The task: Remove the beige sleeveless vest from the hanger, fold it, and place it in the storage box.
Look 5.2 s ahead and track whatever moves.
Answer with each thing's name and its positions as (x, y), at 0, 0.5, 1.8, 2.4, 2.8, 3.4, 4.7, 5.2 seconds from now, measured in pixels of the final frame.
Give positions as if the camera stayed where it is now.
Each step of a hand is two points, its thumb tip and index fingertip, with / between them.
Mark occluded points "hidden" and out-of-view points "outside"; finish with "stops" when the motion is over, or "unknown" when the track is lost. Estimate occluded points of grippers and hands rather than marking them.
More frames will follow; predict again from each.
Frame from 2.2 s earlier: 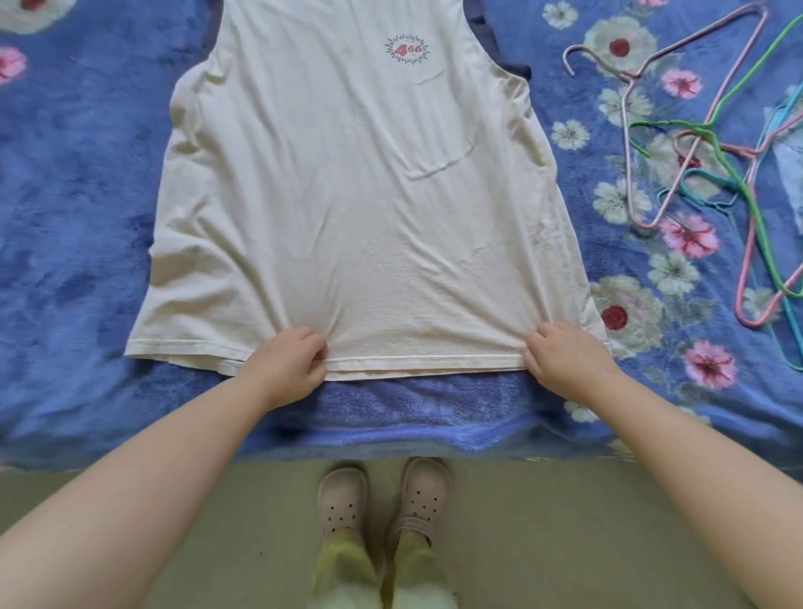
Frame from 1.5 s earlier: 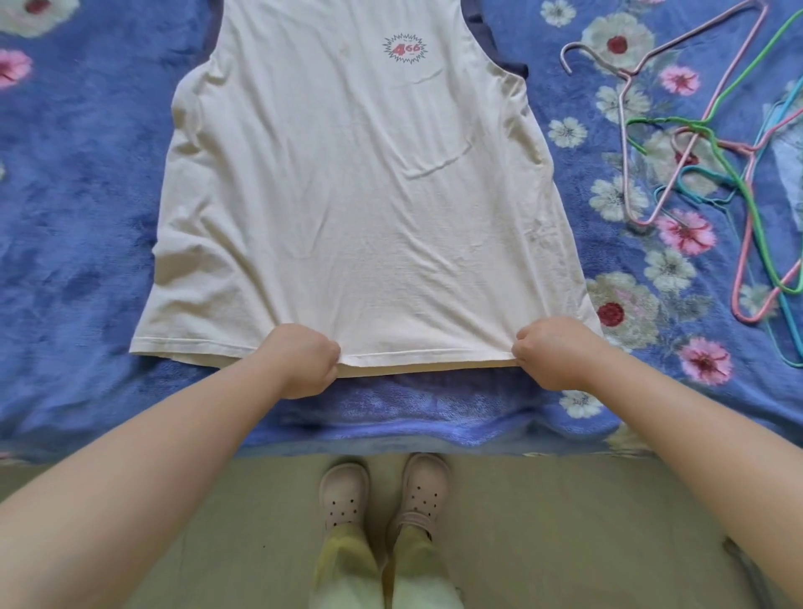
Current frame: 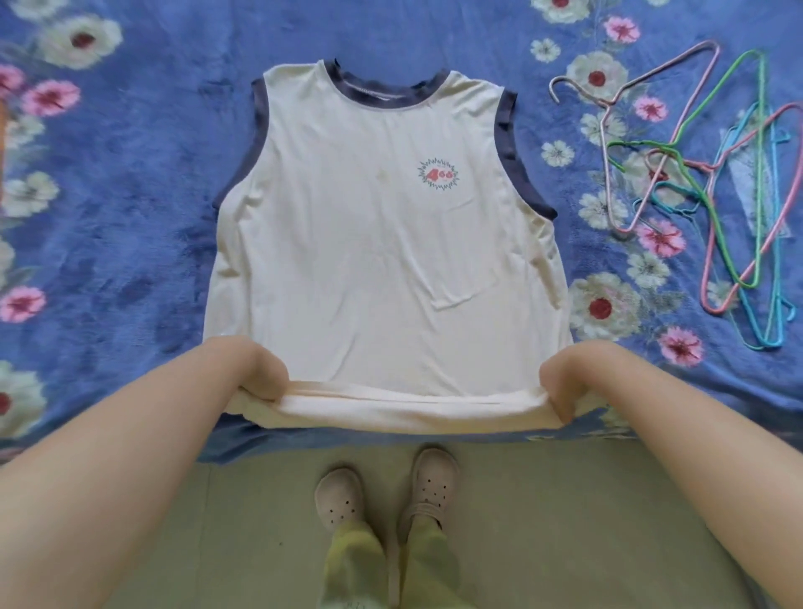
beige sleeveless vest with navy trim: (386, 257) (380, 241) (391, 173) (389, 169) (382, 144) (375, 147) (392, 156) (404, 160)
left hand: (265, 389)/(262, 404) (211, 273)/(226, 285) (248, 68)/(253, 73) (246, 97)/(225, 74) (223, 201)/(227, 209) (189, 201)/(194, 208) (379, 277)/(384, 247) (391, 263)/(392, 246)
right hand: (562, 419)/(558, 399) (558, 294)/(555, 297) (535, 82)/(533, 87) (443, 118)/(436, 101) (348, 180)/(347, 169) (372, 251)/(348, 227) (552, 216)/(557, 226) (563, 256)/(573, 249)

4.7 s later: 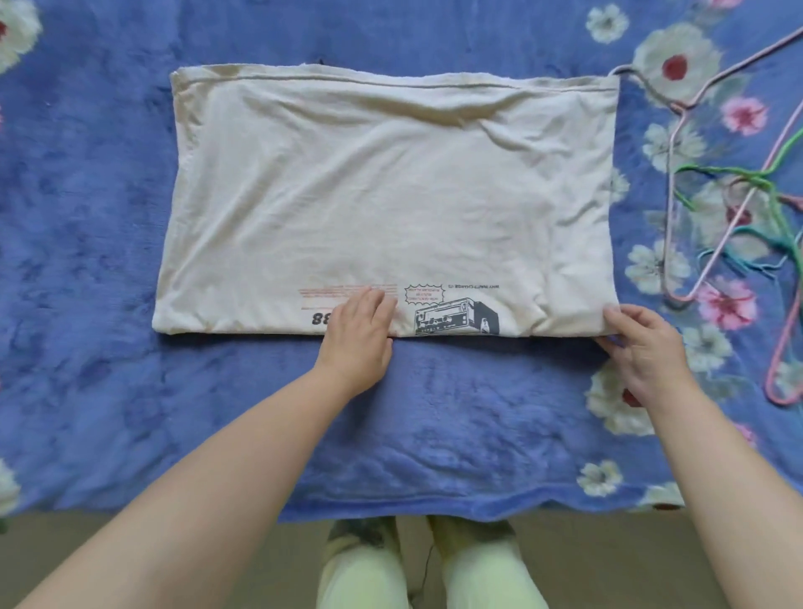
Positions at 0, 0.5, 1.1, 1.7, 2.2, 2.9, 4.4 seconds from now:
beige sleeveless vest with navy trim: (391, 203) (407, 207) (431, 199) (525, 228) (492, 235) (302, 179) (259, 194)
left hand: (376, 350)/(383, 309) (390, 333)/(393, 305) (471, 232)/(476, 222) (580, 149)/(612, 133) (534, 141)/(524, 142) (346, 30)/(340, 36) (182, 289)/(180, 282)
right hand: (594, 300)/(600, 313) (601, 327)/(616, 326) (571, 315)/(580, 325) (569, 314)/(605, 324) (569, 321)/(596, 321) (340, 309)/(353, 324) (382, 313)/(362, 274)

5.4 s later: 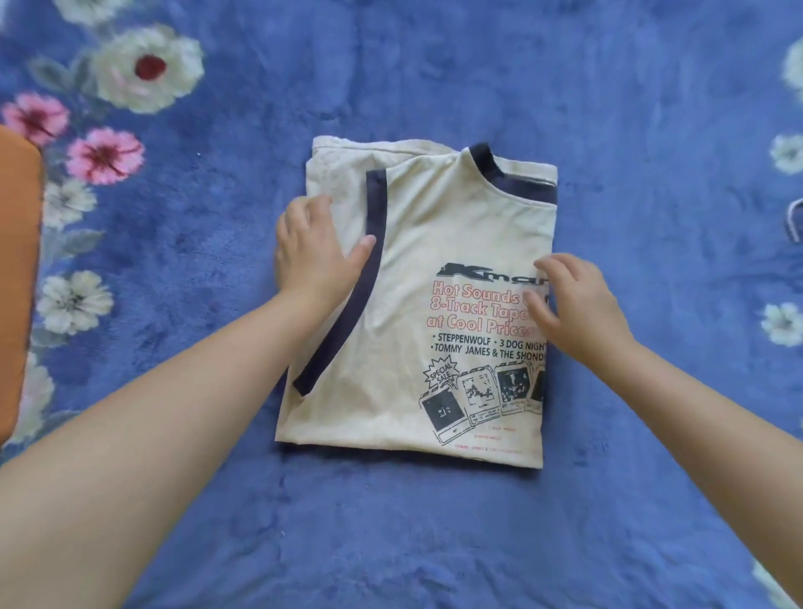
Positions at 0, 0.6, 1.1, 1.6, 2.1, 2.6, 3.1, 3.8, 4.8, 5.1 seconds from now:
beige sleeveless vest with navy trim: (420, 301) (418, 308) (423, 292) (421, 293) (430, 281) (436, 205) (430, 213) stops
left hand: (366, 231)/(325, 193) (388, 165)/(363, 178) (319, 337)/(370, 331) (316, 324)/(377, 336) (305, 339)/(384, 329) (356, 204)/(361, 215) (308, 188)/(307, 190) (352, 181)/(353, 178) (324, 122)/(333, 145) (328, 128)/(328, 151)
right hand: (526, 285)/(537, 265) (522, 177)/(517, 181) (550, 362)/(483, 340) (512, 350)/(469, 343) (545, 356)/(493, 304) (524, 208)/(524, 216) (546, 197)/(543, 220) (545, 193)/(550, 201) (553, 192)/(554, 202) (552, 194)/(553, 203)

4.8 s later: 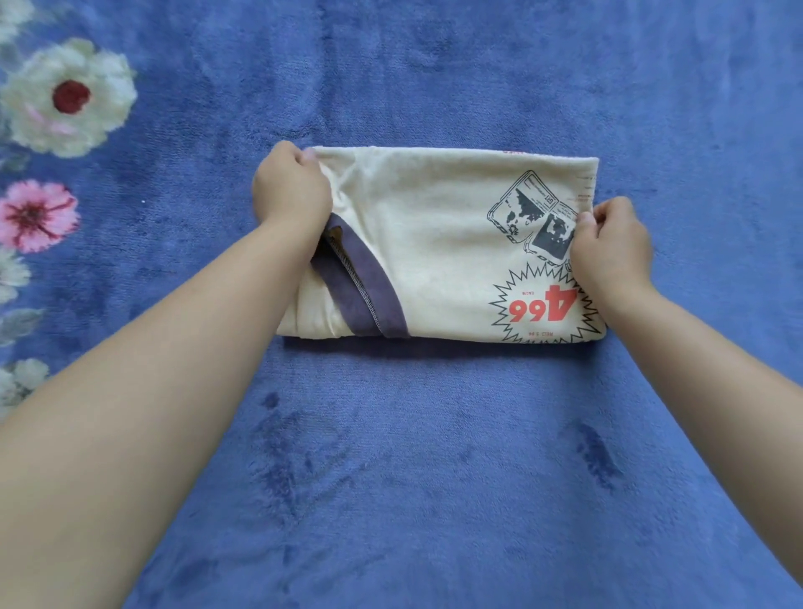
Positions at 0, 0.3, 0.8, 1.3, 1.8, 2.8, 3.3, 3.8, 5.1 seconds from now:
beige sleeveless vest with navy trim: (439, 245) (438, 245) (443, 248) (451, 378) (73, 529) outside outside outside outside
left hand: (293, 144)/(308, 172) (299, 151)/(302, 182) (356, 249)/(348, 230) (339, 450)/(364, 388) outside unknown
right hand: (591, 203)/(592, 212) (590, 205)/(590, 213) (579, 278)/(536, 250) (621, 482)/(538, 397) outside/(238, 532) unknown

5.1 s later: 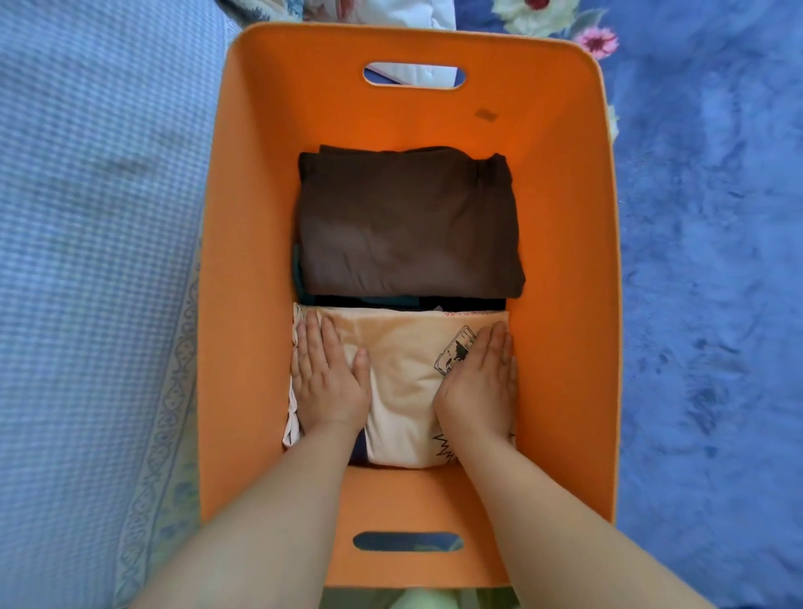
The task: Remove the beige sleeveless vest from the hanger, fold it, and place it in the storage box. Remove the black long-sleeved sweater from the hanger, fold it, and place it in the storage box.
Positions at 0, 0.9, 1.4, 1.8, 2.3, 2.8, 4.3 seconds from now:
beige sleeveless vest with navy trim: (401, 383) (405, 382) outside hidden hidden hidden hidden
left hand: (359, 347)/(321, 323) (338, 328)/(332, 313) outside unknown
right hand: (464, 358)/(490, 317) (458, 338)/(425, 298) outside unknown

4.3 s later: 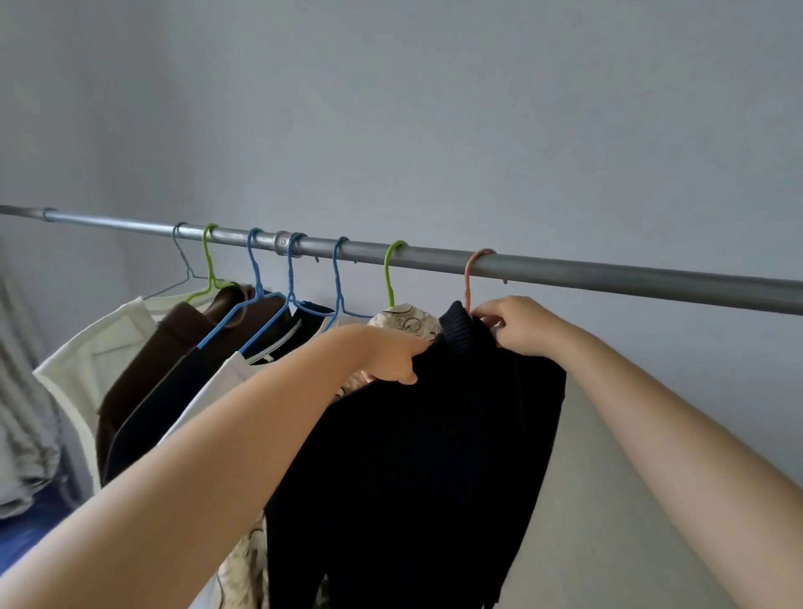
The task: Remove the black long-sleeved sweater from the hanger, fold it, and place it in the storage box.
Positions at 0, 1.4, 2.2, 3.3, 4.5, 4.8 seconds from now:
black long-sleeved sweater: (420, 471) outside hidden hidden outside outside
left hand: (412, 373)/(422, 354) outside unknown
right hand: (502, 326)/(463, 317) outside unknown

